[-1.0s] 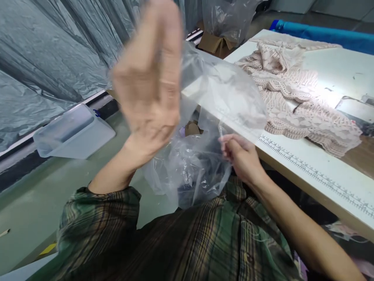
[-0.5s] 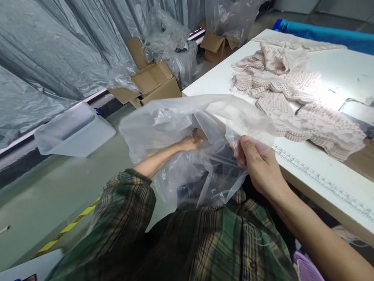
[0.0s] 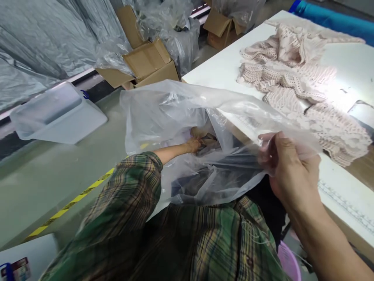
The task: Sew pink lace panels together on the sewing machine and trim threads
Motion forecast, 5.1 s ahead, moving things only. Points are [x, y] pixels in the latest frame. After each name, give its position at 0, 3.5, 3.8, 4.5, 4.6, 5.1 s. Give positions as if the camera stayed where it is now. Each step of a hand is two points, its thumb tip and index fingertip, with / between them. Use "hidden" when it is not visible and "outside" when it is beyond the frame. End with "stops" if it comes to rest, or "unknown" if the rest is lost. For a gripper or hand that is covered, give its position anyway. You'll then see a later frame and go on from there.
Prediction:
beige fabric piece: [203, 138] [373, 180] outside outside outside outside
right hand: [278, 134]/[260, 140] outside/[366, 209] outside outside unknown

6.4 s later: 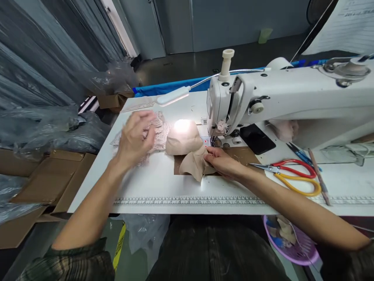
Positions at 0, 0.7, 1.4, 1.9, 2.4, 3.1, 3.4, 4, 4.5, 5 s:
beige fabric piece: [188, 147] [191, 137] [191, 134] [191, 137] [195, 130] [193, 130] [193, 130] [193, 125] [196, 120] [197, 114]
left hand: [158, 131]/[160, 121] [198, 159]/[203, 146] [204, 158]/[204, 146] [207, 140]/[208, 141] [203, 141]/[203, 144] [206, 142]/[207, 144] [207, 141]/[207, 143] [205, 134]/[205, 135] [208, 149]/[206, 142] [202, 136]/[199, 137]
right hand: [200, 157]/[195, 156] [220, 172]/[206, 164] [213, 174]/[204, 168] [213, 174]/[204, 167] [212, 163]/[208, 158] [209, 168]/[207, 157] [213, 166]/[208, 159] [215, 162]/[209, 153] [218, 162]/[212, 153] [218, 161]/[213, 153]

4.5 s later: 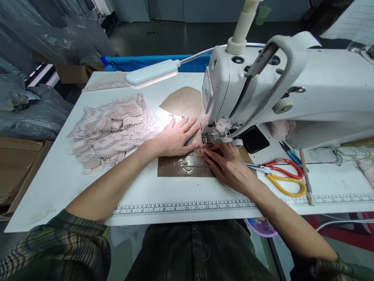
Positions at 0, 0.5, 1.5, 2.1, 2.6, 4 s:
beige fabric piece: [186, 111] [187, 104] [191, 117] stops
pink lace panel: [114, 144] [114, 144] [129, 136] [201, 274] [236, 257] [192, 181]
left hand: [199, 146]/[195, 137] [192, 131]/[188, 131] [122, 140]/[133, 129] [194, 241]/[209, 219] [166, 274]/[164, 257] [161, 177]/[157, 177]
right hand: [209, 162]/[203, 151] [209, 161]/[204, 152] [208, 166]/[201, 155] [217, 247]/[200, 216] unknown

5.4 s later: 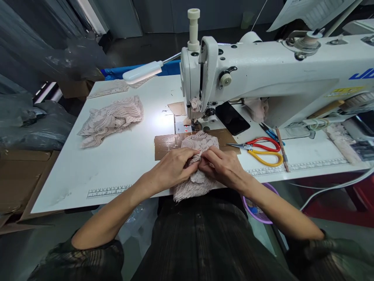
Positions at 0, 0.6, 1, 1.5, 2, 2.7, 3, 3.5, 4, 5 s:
pink lace panel: [196, 164] [197, 165] [197, 164] [196, 164] [196, 165] [170, 168] [155, 170] [148, 170] [153, 163] [159, 155]
scissors with red and yellow handles: [257, 149] [252, 147] [254, 148] [227, 167] [229, 171] [246, 147] [250, 149] stops
left hand: [197, 163]/[197, 164] [197, 163]/[192, 165] [197, 163]/[194, 163] [197, 164]/[195, 163] [197, 165]/[195, 162] [149, 164]/[148, 151] [130, 165]/[130, 158] [123, 162]/[125, 158] [130, 158]/[136, 157] [166, 176]/[169, 178]
right hand: [202, 159]/[204, 163] [251, 150]/[246, 142] [256, 156]/[253, 138] [218, 170]/[220, 158] [221, 172]/[224, 167] [230, 147]/[224, 140] [189, 148]/[182, 142] [183, 136]/[182, 136] [202, 185]/[184, 174] [170, 168]/[171, 170]

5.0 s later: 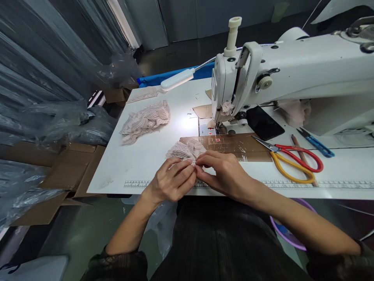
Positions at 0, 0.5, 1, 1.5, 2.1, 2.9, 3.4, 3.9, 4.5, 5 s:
pink lace panel: [187, 155] [185, 157] [185, 156] [185, 163] [167, 158] [184, 160] [191, 168] stops
left hand: [194, 175]/[196, 178] [188, 173]/[194, 174] [188, 173]/[195, 173] [176, 158]/[180, 157] [140, 147]/[139, 135] [193, 146]/[196, 137] [197, 149]/[198, 141] [194, 149]/[197, 139] [197, 148]/[200, 138] [197, 146]/[196, 137]
right hand: [197, 168]/[198, 170] [201, 163]/[199, 164] [200, 163]/[198, 165] [191, 192]/[181, 156] [190, 155]/[193, 154] [198, 140]/[200, 145] [202, 136]/[198, 128] [197, 146]/[195, 146] [201, 144]/[196, 144] [200, 143]/[196, 143]

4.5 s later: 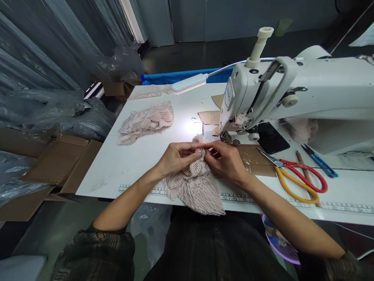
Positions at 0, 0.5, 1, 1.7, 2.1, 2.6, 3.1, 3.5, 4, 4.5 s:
scissors with red and yellow handles: [292, 173] [292, 173] [292, 173] [292, 173] [287, 168] [278, 167] [229, 172] [230, 171] [232, 174] [237, 181]
left hand: [203, 157]/[205, 146] [202, 155]/[201, 144] [201, 156]/[205, 148] [200, 159]/[196, 158] [203, 157]/[194, 157] [203, 157]/[195, 156] stops
right hand: [206, 152]/[201, 152] [206, 152]/[201, 151] [205, 153]/[203, 155] [206, 155]/[207, 159] [275, 167]/[268, 158] [285, 182]/[286, 160] [224, 174]/[227, 162] [226, 173]/[228, 161] [220, 177]/[225, 178] [217, 176]/[222, 188]

